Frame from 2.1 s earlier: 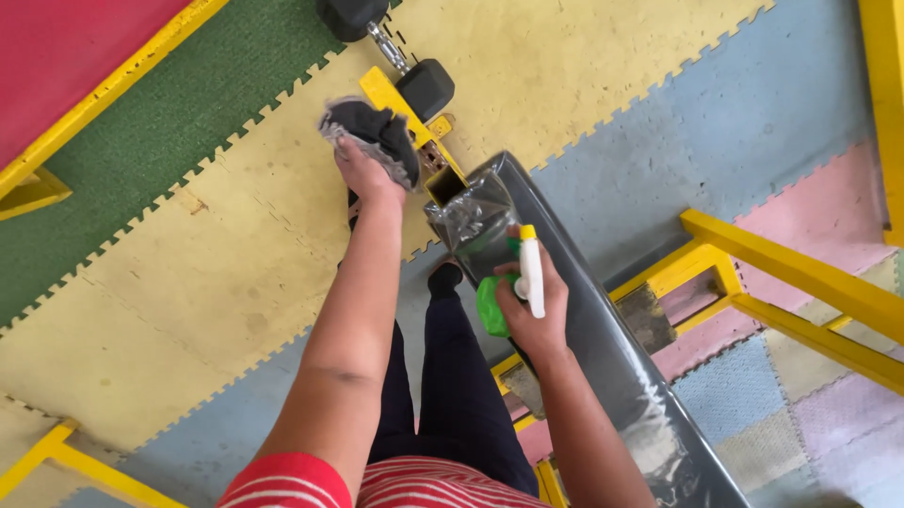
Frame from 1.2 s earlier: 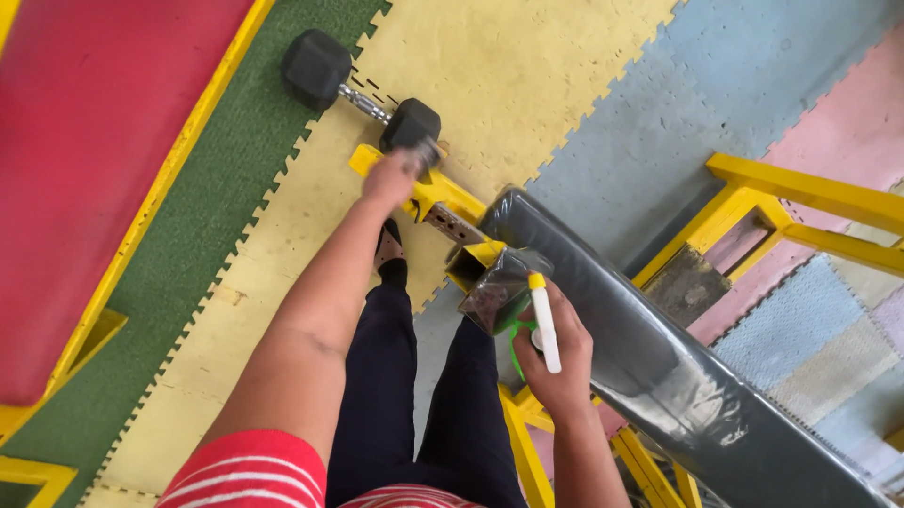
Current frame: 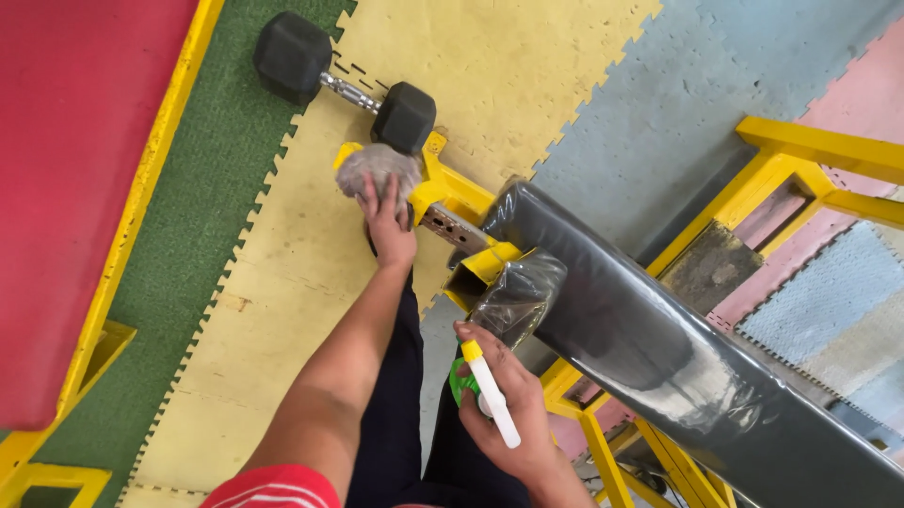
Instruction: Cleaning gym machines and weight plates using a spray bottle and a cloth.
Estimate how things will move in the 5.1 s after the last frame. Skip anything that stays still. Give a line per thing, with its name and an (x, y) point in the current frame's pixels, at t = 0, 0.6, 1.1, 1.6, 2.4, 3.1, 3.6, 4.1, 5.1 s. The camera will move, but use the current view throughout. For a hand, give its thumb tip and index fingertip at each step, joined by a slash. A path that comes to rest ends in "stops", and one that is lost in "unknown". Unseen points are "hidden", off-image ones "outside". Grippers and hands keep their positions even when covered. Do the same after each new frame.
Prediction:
green spray bottle with white and yellow nozzle: (482, 391) (483, 382) (511, 409) (589, 420) (610, 394) (639, 456) outside outside (624, 428)
gray cleaning cloth: (377, 172) (333, 165) (409, 231) (467, 166) (446, 203) (457, 237) (486, 319) (508, 301) (566, 324)
left hand: (397, 203)/(387, 170) (326, 159)/(324, 158) (411, 226)/(407, 219) (466, 194)/(459, 166) (441, 218)/(451, 207) (481, 289)/(473, 260) (468, 300)/(459, 283) (527, 318)/(509, 298) (573, 348)/(563, 313)
right hand: (471, 391)/(463, 330) (472, 384)/(465, 325) (499, 410)/(492, 348) (571, 421)/(573, 360) (594, 387)/(599, 326) (616, 453)/(613, 402) outside/(689, 478) outside (609, 431)/(599, 394)

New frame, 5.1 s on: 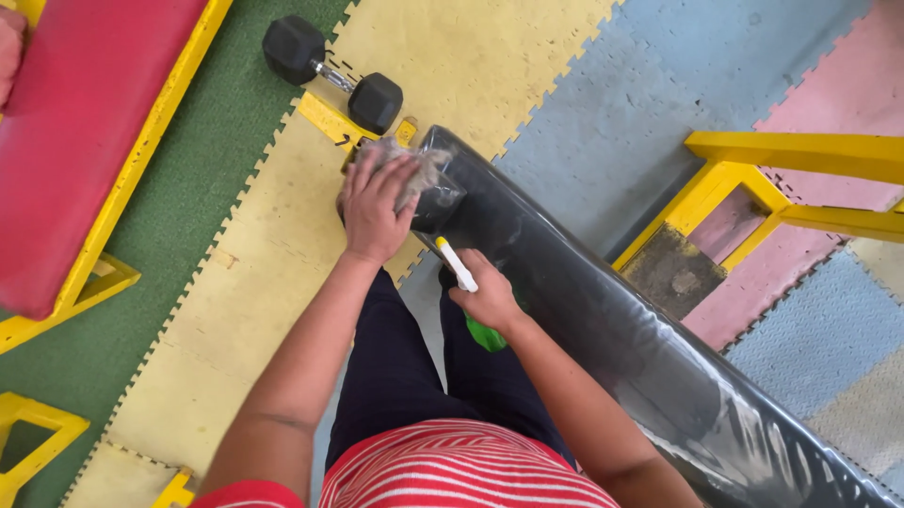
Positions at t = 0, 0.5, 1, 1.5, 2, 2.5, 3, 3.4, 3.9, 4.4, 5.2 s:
green spray bottle with white and yellow nozzle: (469, 292) (505, 298) (525, 296) (511, 324) (460, 319) (469, 352) (462, 380) (491, 392) (592, 455) (662, 476) outside
gray cleaning cloth: (403, 168) (430, 205) (411, 156) (452, 184) (414, 217) (433, 177) (470, 190) (514, 255) (634, 288) (630, 285) (654, 321)
left hand: (409, 190)/(402, 159) (441, 236)/(453, 211) (445, 172)/(436, 160) (466, 208)/(467, 185) (389, 247)/(421, 233) (418, 201)/(437, 178) (483, 215)/(479, 192) (516, 286)/(532, 254) (629, 307)/(648, 288) (628, 301)/(637, 280) (659, 334)/(668, 307)
right hand: (455, 292)/(449, 259) (494, 297)/(494, 260) (514, 301)/(519, 260) (500, 327)/(519, 287) (449, 320)/(474, 278) (458, 349)/(489, 315) (450, 379)/(482, 349) (481, 390)/(513, 367) (577, 445)/(615, 426) (652, 464)/(688, 449) (673, 503)/(688, 498)

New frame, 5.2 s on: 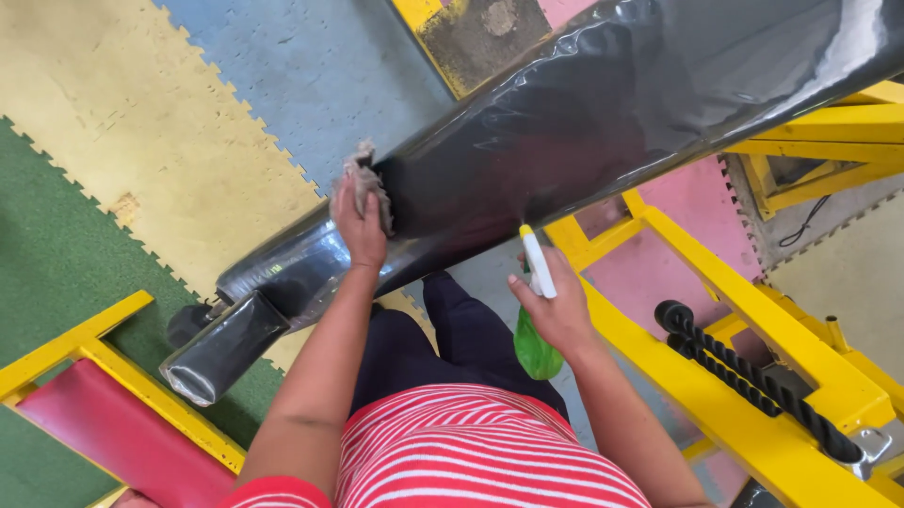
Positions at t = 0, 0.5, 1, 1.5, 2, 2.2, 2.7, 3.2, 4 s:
green spray bottle with white and yellow nozzle: (535, 292) (555, 317) (519, 362) (500, 396) (444, 387) (442, 394) (521, 405) (623, 361) (690, 350)
gray cleaning cloth: (366, 189) (560, 147) (400, 216) (528, 202) (354, 284) (332, 275) (518, 120) (519, 209) (700, 131)
left hand: (380, 189)/(360, 166) (568, 191)/(604, 161) (429, 249)/(431, 215) (527, 235)/(567, 227) (352, 312)/(385, 306) (346, 299)/(364, 281) (553, 142)/(566, 106) (525, 236)/(567, 223) (688, 167)/(770, 148)
right hand: (511, 280)/(524, 254) (537, 304)/(558, 268) (505, 348)/(524, 317) (491, 380)/(516, 354) (434, 372)/(456, 347) (432, 377)/(453, 352) (509, 386)/(538, 363) (608, 344)/(639, 312) (673, 334)/(716, 300)

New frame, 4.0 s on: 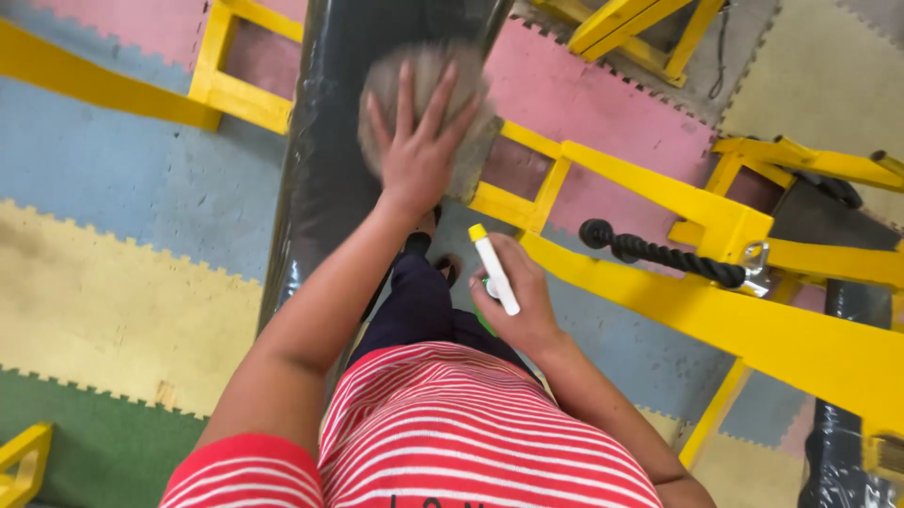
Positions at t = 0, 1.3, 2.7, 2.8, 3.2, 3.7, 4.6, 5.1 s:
green spray bottle with white and yellow nozzle: (492, 284) (497, 105) (422, 142) (405, 130) (427, 92) (504, 143) (694, 425) (713, 459)
gray cleaning cloth: (425, 116) outside (335, 166) (325, 122) outside outside (665, 285) (744, 313)
left hand: (447, 141)/(474, 98) (488, 41)/(517, 2) (356, 200)/(356, 161) (351, 160)/(348, 116) outside outside (659, 283)/(675, 256) (748, 320)/(762, 283)
right hand: (475, 279)/(485, 237) (472, 104)/(488, 32) (409, 151)/(415, 86) (397, 143)/(400, 78) (408, 103)/(426, 34) (482, 145)/(518, 91) (678, 396)/(729, 380) (699, 439)/(745, 435)

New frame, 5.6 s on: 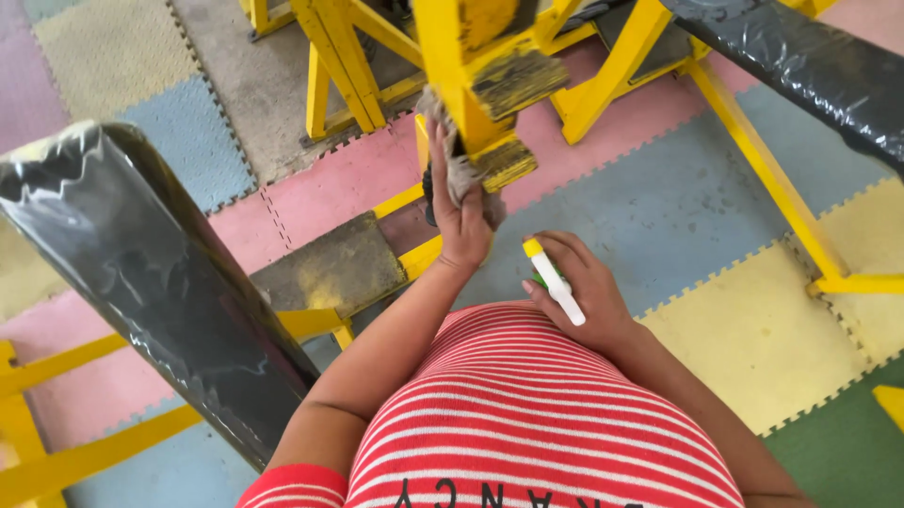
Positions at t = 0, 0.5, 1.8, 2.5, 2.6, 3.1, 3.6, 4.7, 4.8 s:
green spray bottle with white and yellow nozzle: (555, 285) (561, 287) (594, 308) (581, 315) (577, 314) (558, 268) (561, 285) (589, 324) (573, 327)
gray cleaning cloth: (458, 158) (408, 127) (471, 203) (457, 225) (424, 220) (403, 111) (494, 124) (392, 67) (386, 75)
left hand: (470, 180)/(440, 132) (409, 130)/(412, 94) (470, 227)/(479, 196) (455, 249)/(475, 216) (427, 249)/(437, 218) (403, 116)/(367, 74) (506, 168)/(460, 112) (364, 3)/outside outside
right hand: (528, 284)/(531, 239) (546, 289)/(545, 244) (579, 308)/(572, 268) (567, 318)/(559, 278) (564, 318)/(558, 277) (527, 262)/(532, 225) (524, 281)/(541, 223) (560, 314)/(583, 262) (545, 315)/(564, 265)

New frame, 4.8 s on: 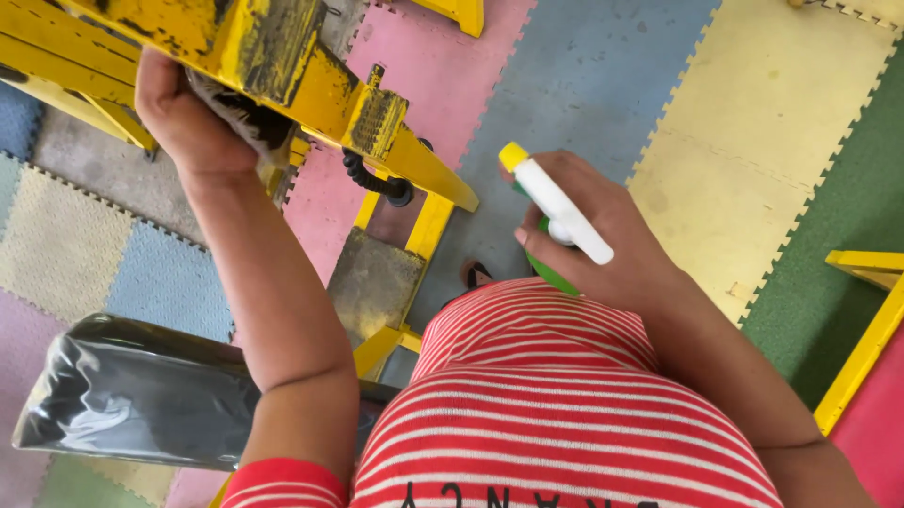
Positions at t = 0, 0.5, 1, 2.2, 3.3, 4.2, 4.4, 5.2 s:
green spray bottle with white and yellow nozzle: (557, 226) (516, 230) (501, 232) (576, 137) (627, 62) outside (482, 16) outside
gray cleaning cloth: (243, 116) (317, 143) (264, 117) (440, 210) (423, 171) (454, 183) (464, 203) (503, 113)
left hand: (150, 35)/outside (263, 97)/(283, 61) (355, 165)/(284, 146) (413, 214)/(410, 198) (402, 198)/(400, 157) (428, 209)/(416, 189) (452, 215)/(435, 199) (542, 61)/(499, 114)
right hand: (524, 233)/(510, 176) (486, 243)/(480, 185) (472, 242)/(464, 183) (574, 149)/(546, 129) (626, 80)/(583, 65) (520, 10)/(483, 20) (491, 28)/(453, 38) outside

